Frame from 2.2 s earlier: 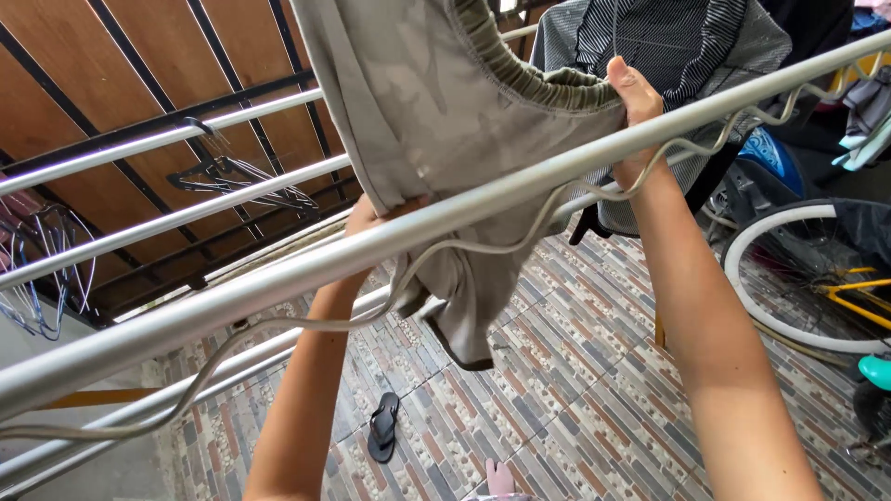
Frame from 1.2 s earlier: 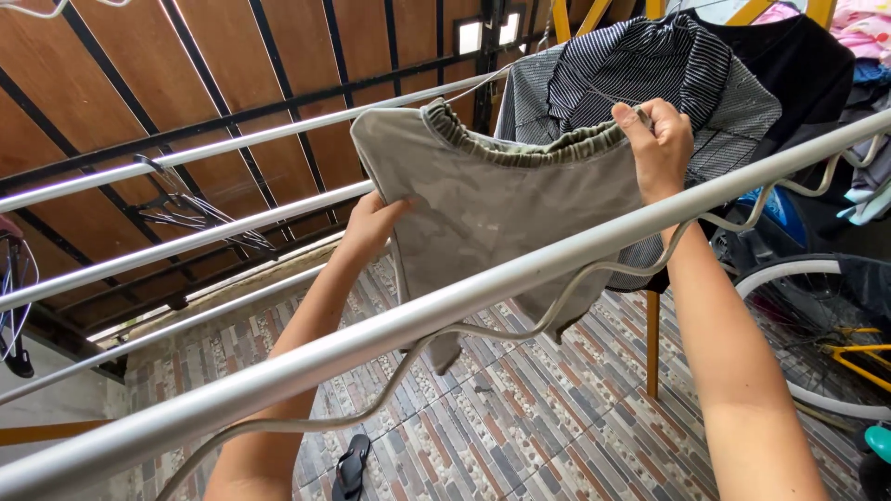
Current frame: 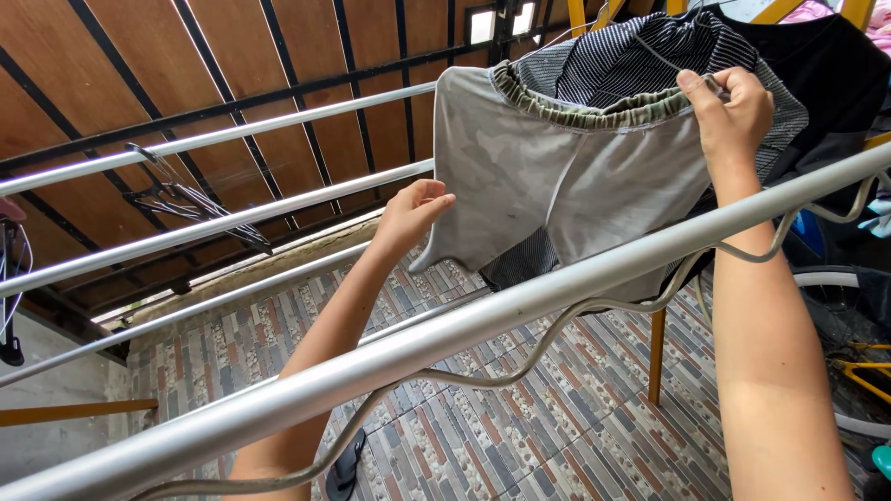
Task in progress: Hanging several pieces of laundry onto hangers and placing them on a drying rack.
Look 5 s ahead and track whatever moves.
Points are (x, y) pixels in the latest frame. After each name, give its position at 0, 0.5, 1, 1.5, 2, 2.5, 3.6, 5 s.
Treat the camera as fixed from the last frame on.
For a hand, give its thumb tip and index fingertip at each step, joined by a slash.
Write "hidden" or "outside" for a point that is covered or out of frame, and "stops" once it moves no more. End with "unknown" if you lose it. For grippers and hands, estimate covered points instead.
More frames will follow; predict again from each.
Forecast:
grey camouflage shorts on a hanger: (564, 181) (560, 179) (460, 191) stops
left hand: (450, 199)/(441, 187) (437, 213)/(426, 202) (367, 253)/(358, 238) (173, 462)/(163, 447) outside outside unknown
right hand: (686, 76)/(704, 96) (619, 110)/(650, 93) (424, 207)/(431, 189) (245, 350)/(244, 335) outside outside unknown

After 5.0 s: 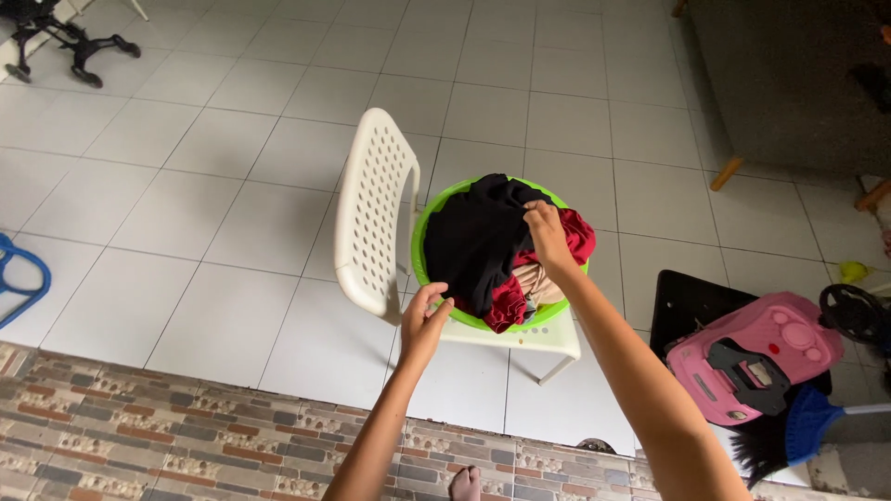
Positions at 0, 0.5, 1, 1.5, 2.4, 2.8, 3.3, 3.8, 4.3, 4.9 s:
black shorts: (480, 237) (627, 314) outside outside outside outside outside outside outside outside
left hand: (451, 302)/(446, 287) (529, 316)/(482, 253) (645, 381)/(665, 374) outside outside outside outside outside outside outside
right hand: (531, 212)/(526, 207) (811, 221)/(778, 212) outside outside outside outside outside outside outside outside

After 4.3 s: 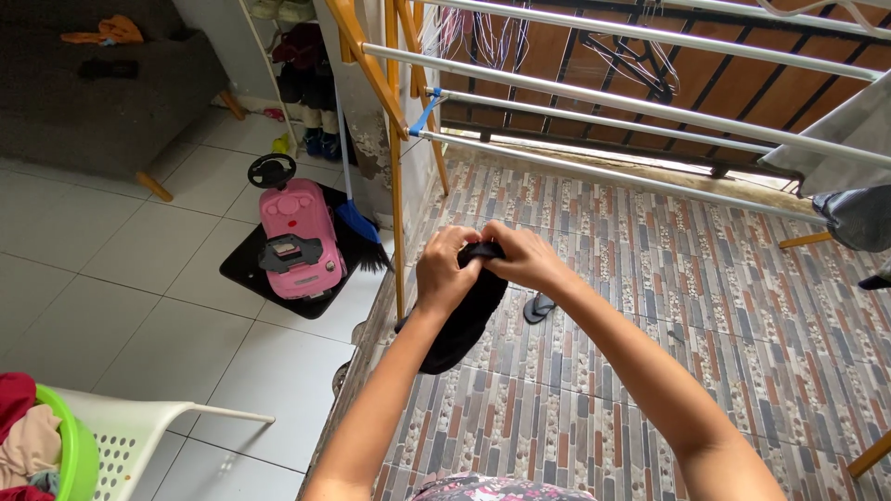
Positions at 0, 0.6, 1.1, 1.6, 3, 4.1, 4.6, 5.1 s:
black shorts: (466, 317) (486, 300) (482, 241) (477, 339) (402, 163) (394, 127) (404, 138) (413, 157)
left hand: (477, 253)/(475, 238) (418, 255)/(417, 247) (418, 289)/(414, 287) (429, 266)/(428, 263) (396, 114)/(397, 115) (390, 75)/(392, 75) (395, 88)/(395, 88) (417, 113)/(416, 114)
right hand: (485, 263)/(488, 245) (565, 252)/(555, 250) (555, 281)/(543, 274) (531, 254)/(537, 259) (483, 7)/(481, 10) outside outside outside

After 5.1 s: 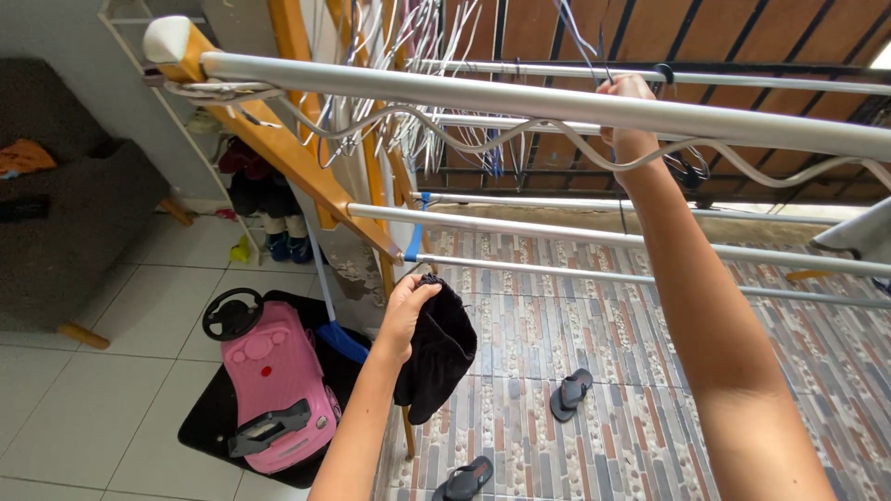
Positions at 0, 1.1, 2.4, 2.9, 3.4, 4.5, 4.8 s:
black shorts: (440, 348) (618, 441) outside outside outside (838, 445) (864, 373)
blue wire hanger: (607, 90) (696, 392) (809, 466) (831, 495) outside (860, 367) outside
left hand: (435, 285)/(433, 284) (648, 368)/(641, 363) (702, 388)/(703, 391) (777, 474)/(752, 444) outside/(762, 448) (780, 344)/(722, 364) (765, 319)/(754, 312)
right hand: (620, 80)/(605, 87) (838, 444)/(835, 455) outside outside outside outside outside

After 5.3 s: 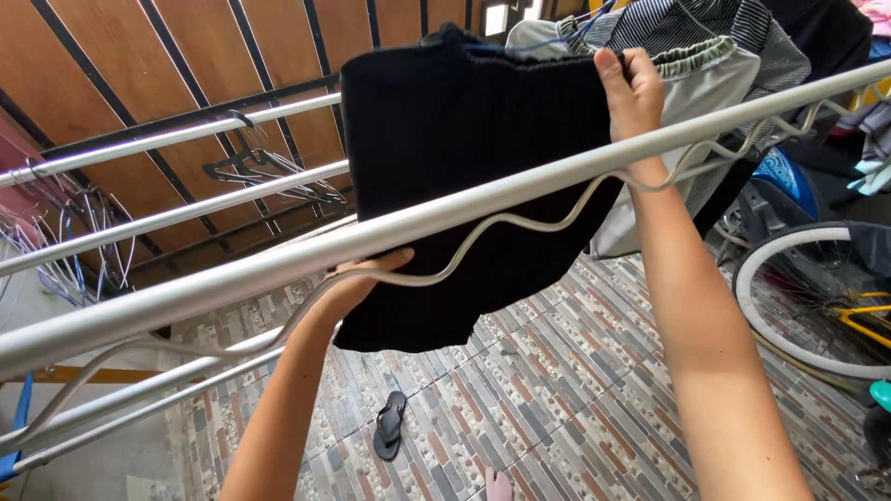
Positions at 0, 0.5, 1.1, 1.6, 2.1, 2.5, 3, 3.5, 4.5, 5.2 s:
black shorts: (466, 174) (478, 79) (543, 142) (525, 157) (536, 119) (597, 134) (597, 134) (597, 134) hidden hidden
blue wire hanger: (536, 46) (538, 43) (541, 39) (517, 63) (525, 47) (520, 31) hidden hidden hidden hidden
left hand: (390, 251)/(399, 247) (319, 104)/(320, 104) (405, 189)/(405, 189) (406, 220)/(396, 216) (446, 218)/(432, 204) (449, 237)/(436, 226) (408, 264)/(398, 252) (380, 349)/(365, 341) outside unknown
right hand: (603, 53)/(607, 75) outside (610, 26)/(625, 45) (572, 54)/(590, 66) (580, 87)/(612, 66) (558, 154)/(566, 164) (486, 201)/(486, 208) (423, 270)/(421, 277) outside outside

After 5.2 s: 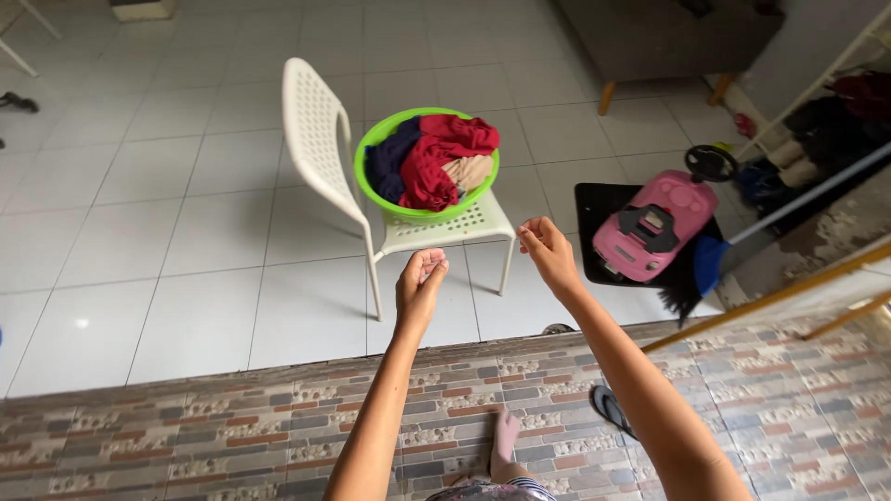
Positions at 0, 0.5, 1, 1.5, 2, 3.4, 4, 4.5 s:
red garment: (439, 156) (439, 156) (439, 156) (442, 157) (445, 152) (499, 236) (613, 295) outside
left hand: (445, 264)/(443, 255) (428, 224)/(426, 218) (424, 203)/(420, 200) (425, 194)/(423, 192) (425, 195)/(422, 192) (482, 189)/(495, 192) (607, 276)/(603, 288) (745, 439)/(748, 439)
right hand: (520, 228)/(521, 233) (490, 187)/(492, 183) (478, 152)/(479, 132) (476, 150)/(479, 139) (481, 126)/(488, 119) (527, 281)/(523, 276) (690, 278)/(643, 300) outside

